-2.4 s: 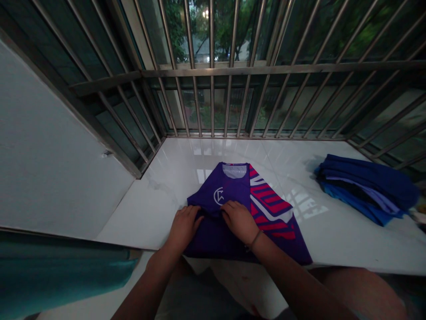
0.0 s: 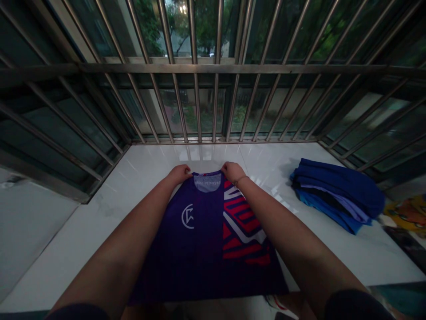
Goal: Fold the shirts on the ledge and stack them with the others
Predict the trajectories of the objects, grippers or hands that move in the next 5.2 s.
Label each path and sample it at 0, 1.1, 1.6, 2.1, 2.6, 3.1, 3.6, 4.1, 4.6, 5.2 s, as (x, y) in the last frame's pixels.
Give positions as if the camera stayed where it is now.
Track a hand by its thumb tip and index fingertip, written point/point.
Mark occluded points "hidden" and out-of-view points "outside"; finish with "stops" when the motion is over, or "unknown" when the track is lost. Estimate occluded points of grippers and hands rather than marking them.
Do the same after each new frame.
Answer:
purple sleeveless jersey: (209, 233) (208, 257) (210, 259) (209, 248) (209, 241) (212, 236) (212, 235) (212, 254) (210, 227) (207, 224)
left hand: (192, 175)/(190, 173) (176, 252)/(179, 254) (180, 242)/(185, 235) (170, 213)/(169, 201) (176, 198)/(172, 199) (168, 216)/(170, 214) (166, 279)/(170, 250) (136, 307)/(150, 301) (155, 218)/(148, 223) (146, 215)/(145, 212)
right hand: (222, 168)/(223, 170) (229, 244)/(229, 242) (228, 245)/(224, 236) (246, 213)/(248, 200) (243, 195)/(241, 194) (259, 221)/(253, 216) (257, 278)/(250, 251) (296, 296)/(281, 290) (264, 210)/(265, 215) (260, 211)/(268, 213)

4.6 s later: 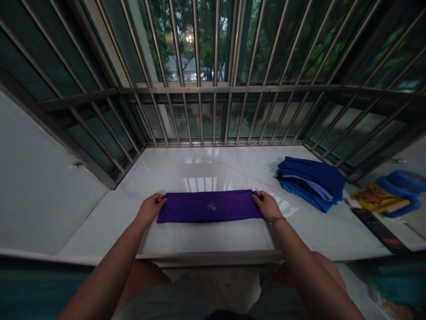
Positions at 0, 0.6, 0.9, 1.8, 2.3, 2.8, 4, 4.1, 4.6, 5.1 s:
purple sleeveless jersey: (210, 206) (207, 205) (210, 206) (210, 208) (209, 208) (210, 231) (210, 212) (209, 212) (212, 216) (224, 215)
left hand: (167, 198)/(162, 203) (161, 196)/(159, 196) (172, 203)/(175, 199) (164, 209)/(161, 210) (163, 215)/(160, 215) (143, 255)/(139, 261) (170, 202)/(171, 197) (179, 217)/(181, 209) (191, 255)/(194, 232) (175, 234)/(178, 220)
right hand: (253, 195)/(254, 199) (250, 196)/(257, 199) (253, 200)/(256, 203) (253, 196)/(251, 196) (247, 198)/(243, 197) (273, 256)/(271, 260) (249, 198)/(248, 194) (244, 211)/(241, 202) (242, 243)/(234, 228) (269, 219)/(275, 215)

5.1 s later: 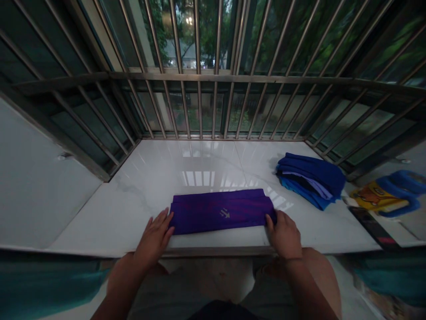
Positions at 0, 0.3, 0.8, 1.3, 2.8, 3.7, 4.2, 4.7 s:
purple sleeveless jersey: (222, 211) (219, 211) (209, 210) (201, 210) (209, 213) (304, 163) (316, 166) (316, 166)
left hand: (171, 228)/(174, 214) (170, 209)/(173, 201) (162, 204)/(167, 205) (167, 207)/(169, 213) (170, 209)/(167, 214) (171, 209)/(167, 215) (170, 210)/(167, 215) (169, 209)/(167, 206)
right hand: (267, 215)/(273, 211) (262, 210)/(268, 214) (230, 197)/(233, 191) (175, 224)/(172, 221) (227, 199)/(225, 202) (329, 159)/(325, 158) (291, 214)/(296, 212) (290, 223)/(288, 216)

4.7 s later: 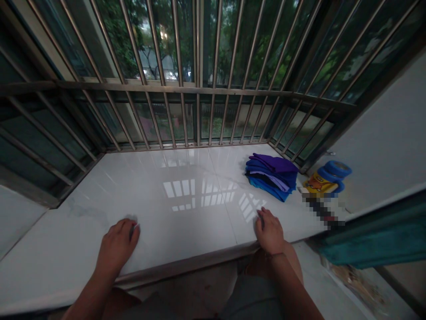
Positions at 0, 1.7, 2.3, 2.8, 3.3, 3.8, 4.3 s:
left hand: (137, 227)/(135, 224) (198, 285)/(207, 246) (188, 261)/(182, 227) (186, 259)/(181, 227) (185, 256)/(180, 228) stops
right hand: (259, 218)/(257, 212) (259, 219)/(258, 212) (258, 218)/(257, 211) (258, 218)/(257, 211) (258, 219)/(256, 212) (261, 205)/(260, 205) (278, 167)/(279, 170)

